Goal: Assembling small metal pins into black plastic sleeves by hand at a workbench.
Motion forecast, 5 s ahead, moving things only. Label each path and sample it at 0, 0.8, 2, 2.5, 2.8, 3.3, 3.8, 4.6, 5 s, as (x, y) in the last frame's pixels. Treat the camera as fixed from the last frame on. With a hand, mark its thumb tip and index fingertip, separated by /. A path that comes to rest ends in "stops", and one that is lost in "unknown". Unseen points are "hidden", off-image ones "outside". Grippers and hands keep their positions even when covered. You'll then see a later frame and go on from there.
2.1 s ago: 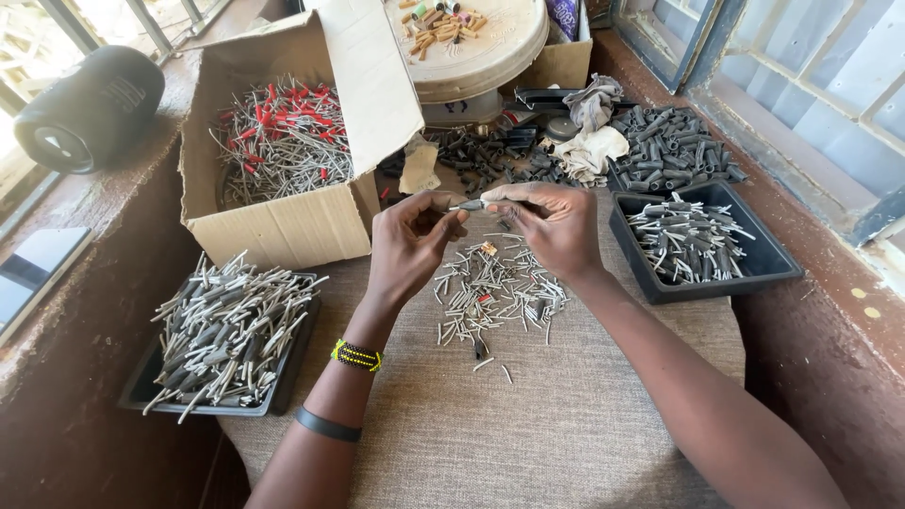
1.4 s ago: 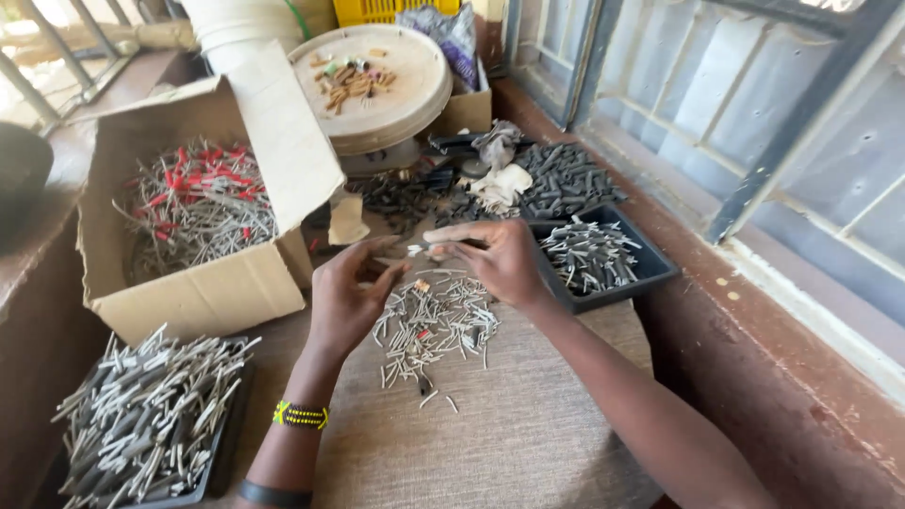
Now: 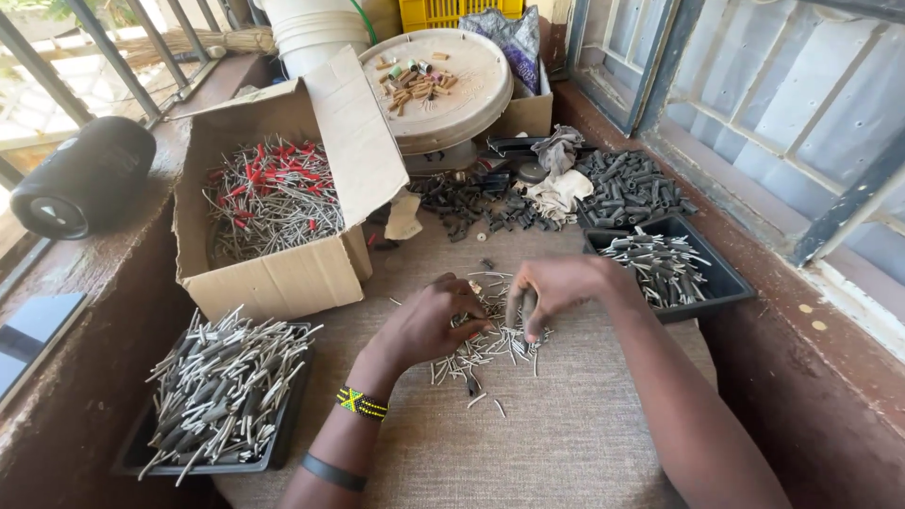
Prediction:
black plastic sleeve with pins: hidden hidden hidden hidden (454, 280) (452, 267) (457, 265) stops
left hand: (491, 328)/(488, 322) (433, 288)/(441, 287) (420, 290)/(442, 287) (429, 273)/(438, 270) (455, 285)/(461, 279) (458, 270)/(452, 261) (460, 268)/(451, 259) stops
right hand: (535, 349)/(515, 333) (521, 295)/(529, 287) (445, 355)/(441, 347) (478, 306)/(473, 303) (493, 262)/(480, 251) (474, 266)/(469, 255) (479, 262)/(479, 255) (477, 272)/(474, 262) (477, 261)/(472, 256)

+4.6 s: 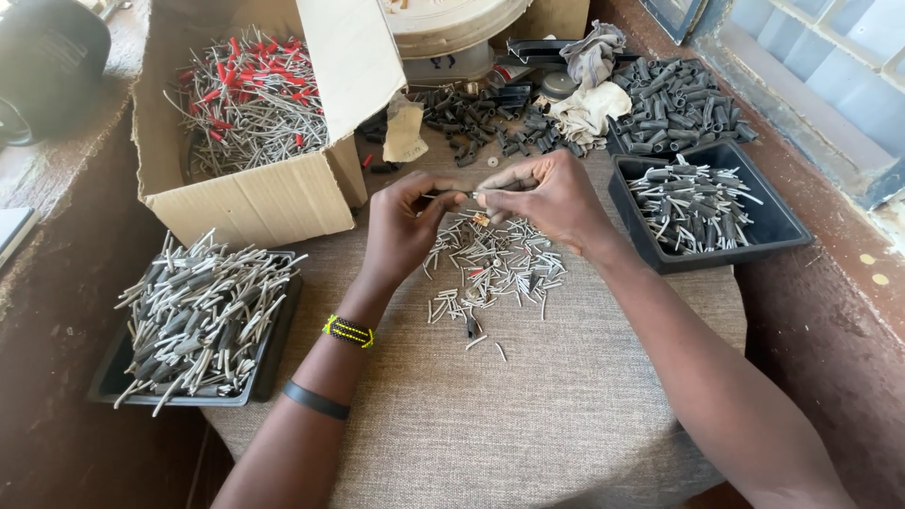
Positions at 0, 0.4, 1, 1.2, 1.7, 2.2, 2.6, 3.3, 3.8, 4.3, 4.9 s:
black plastic sleeve with pins: (464, 195) (468, 187) (464, 182) (461, 184) (454, 177) (450, 174) (462, 184) (458, 179) stops
left hand: (460, 193)/(463, 187) (463, 190)/(464, 183) (466, 186)/(453, 168) (468, 189)/(455, 171) (456, 181)/(441, 163) (451, 181)/(433, 167) (468, 189)/(449, 174) (465, 184)/(445, 173) (453, 178)/(435, 167) (449, 177)/(442, 167) (454, 180)/(446, 170)
right hand: (485, 202)/(483, 190) (486, 189)/(480, 182) (486, 189)/(483, 175) (491, 189)/(487, 172) (478, 175)/(475, 163) (493, 175)/(489, 161) (499, 181)/(496, 166) (494, 177)/(491, 168) (501, 172)/(496, 157) (493, 175)/(492, 162) (498, 178)/(495, 172)

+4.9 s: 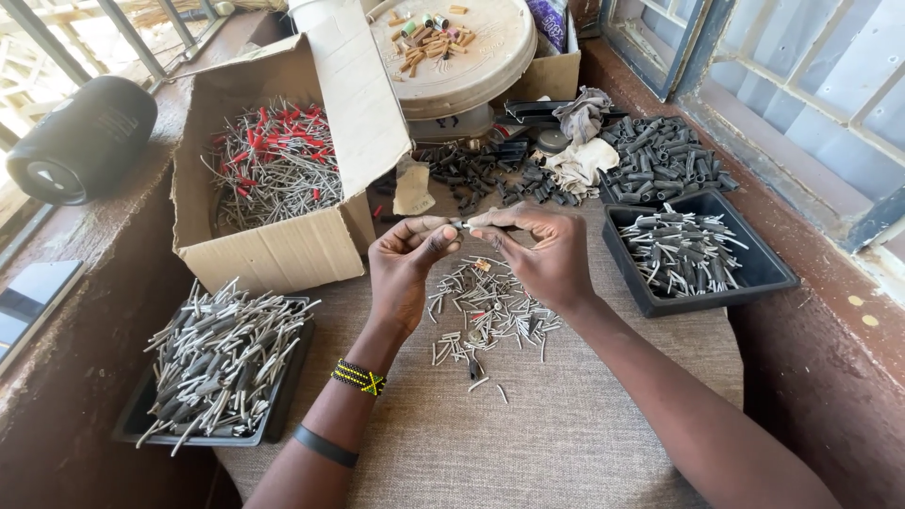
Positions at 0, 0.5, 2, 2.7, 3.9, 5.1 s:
black plastic sleeve with pins: (458, 225) (459, 227) (686, 193) hidden hidden hidden
left hand: (452, 231)/(446, 221) (456, 231)/(445, 221) (467, 259)/(461, 235) (452, 285)/(473, 279) (447, 273)/(461, 274) (437, 242)/(424, 245)
right hand: (491, 229)/(489, 224) (487, 234)/(481, 224) (710, 198)/(705, 190) (514, 246)/(507, 236) (473, 228)/(474, 219) (439, 357)/(450, 342)

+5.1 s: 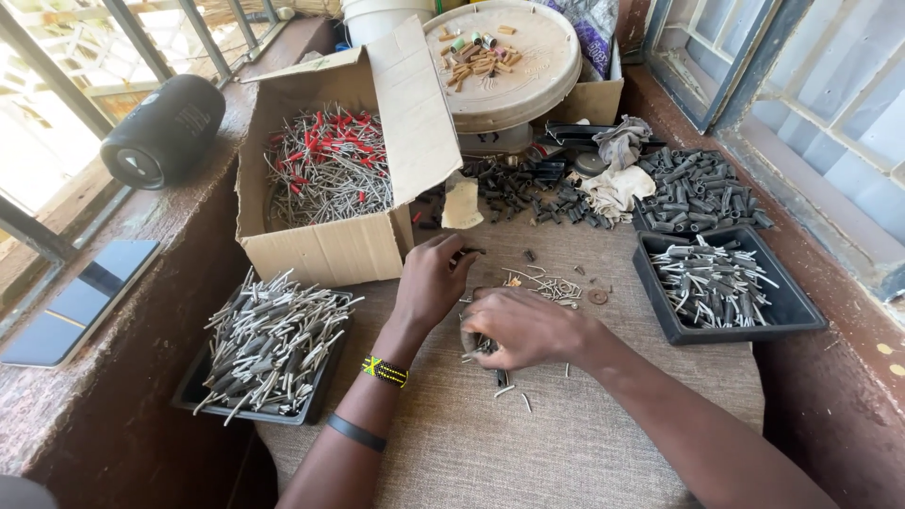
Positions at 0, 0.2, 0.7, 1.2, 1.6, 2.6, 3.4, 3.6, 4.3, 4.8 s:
black plastic sleeve with pins: (468, 250) (476, 245) (485, 241) (485, 241) (482, 233) (482, 239) (467, 232) (471, 232) (480, 236) (479, 237)
left hand: (479, 251)/(467, 253) (480, 246)/(477, 246) (485, 243)/(487, 238) (485, 242)/(487, 240) (479, 235)/(485, 228) (474, 235)/(483, 229) (457, 229)/(471, 222) (461, 230)/(473, 224) (469, 233)/(482, 226) (470, 237)/(480, 230)
right hand: (472, 359)/(483, 347) (481, 294)/(482, 295) (507, 246)/(502, 230) (509, 244)/(500, 235) (510, 234)/(502, 224) (497, 244)/(499, 235) (487, 350)/(483, 335) (486, 361)/(483, 354) (495, 343)/(506, 338) (510, 253)/(509, 243)

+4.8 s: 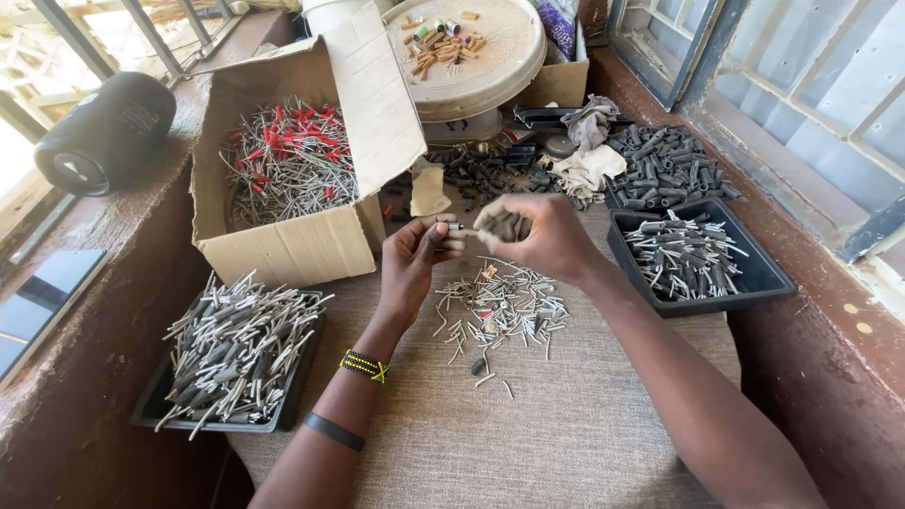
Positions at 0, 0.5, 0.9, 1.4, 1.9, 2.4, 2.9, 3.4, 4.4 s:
black plastic sleeve with pins: (452, 226) (462, 233) (464, 235) (454, 227) (447, 224) (449, 224) (449, 225) (453, 227) (436, 217)
left hand: (443, 226)/(454, 219) (451, 231)/(461, 224) (455, 233)/(465, 226) (445, 227)/(455, 218) (439, 223)/(448, 216) (441, 224)/(448, 215) (441, 224)/(450, 216) (446, 226)/(452, 217) (426, 217)/(434, 213)
right hand: (485, 240)/(483, 230) (489, 238)/(482, 226) (481, 232)/(477, 218) (499, 261)/(501, 250) (494, 218)/(488, 213) (497, 215)/(487, 210) (497, 218)/(484, 214) (495, 232)/(487, 224) (459, 276)/(457, 268)

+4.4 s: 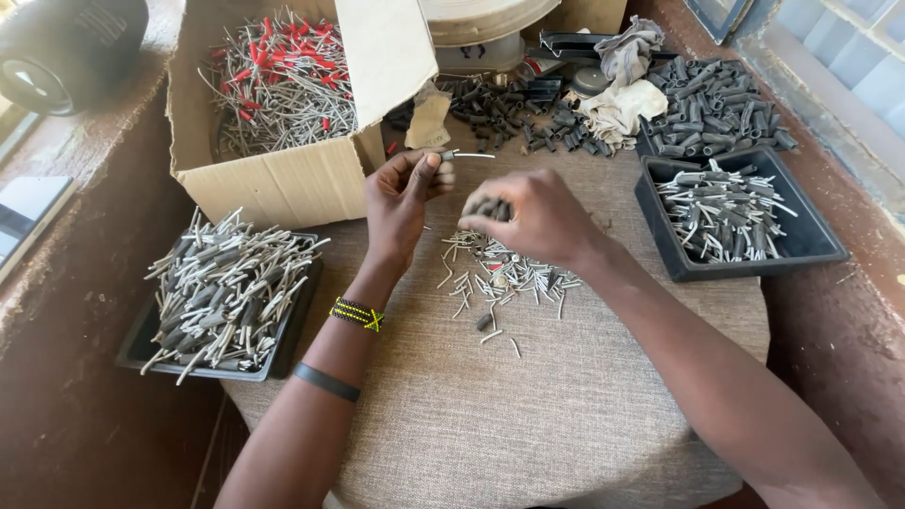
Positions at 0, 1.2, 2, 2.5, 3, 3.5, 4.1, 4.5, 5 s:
black plastic sleeve with pins: (445, 156) (455, 160) (467, 168) (468, 168) (458, 159) (463, 162) (467, 164) (473, 167) (477, 171)
long metal pin: (475, 156) (482, 147) (495, 154) (499, 161) (487, 150) (493, 149) (495, 147) (500, 148) (499, 163)
short metal pin: hidden (503, 143) (488, 165) (489, 167) (477, 160) (479, 160) hidden hidden hidden
left hand: (434, 154)/(443, 151) (451, 164)/(450, 149) (463, 173)/(464, 159) (461, 170)/(472, 166) (451, 164)/(461, 157) (459, 167)/(463, 154) (463, 170)/(464, 157) (468, 180)/(469, 161) (473, 178)/(474, 165)
right hand: (468, 224)/(466, 214) (520, 150)/(519, 137) (506, 161)/(522, 148) (500, 169)/(524, 147) (529, 212)/(539, 205) (500, 166)/(496, 160) (510, 152)/(521, 145) (507, 155)/(530, 144) (504, 169)/(514, 171)

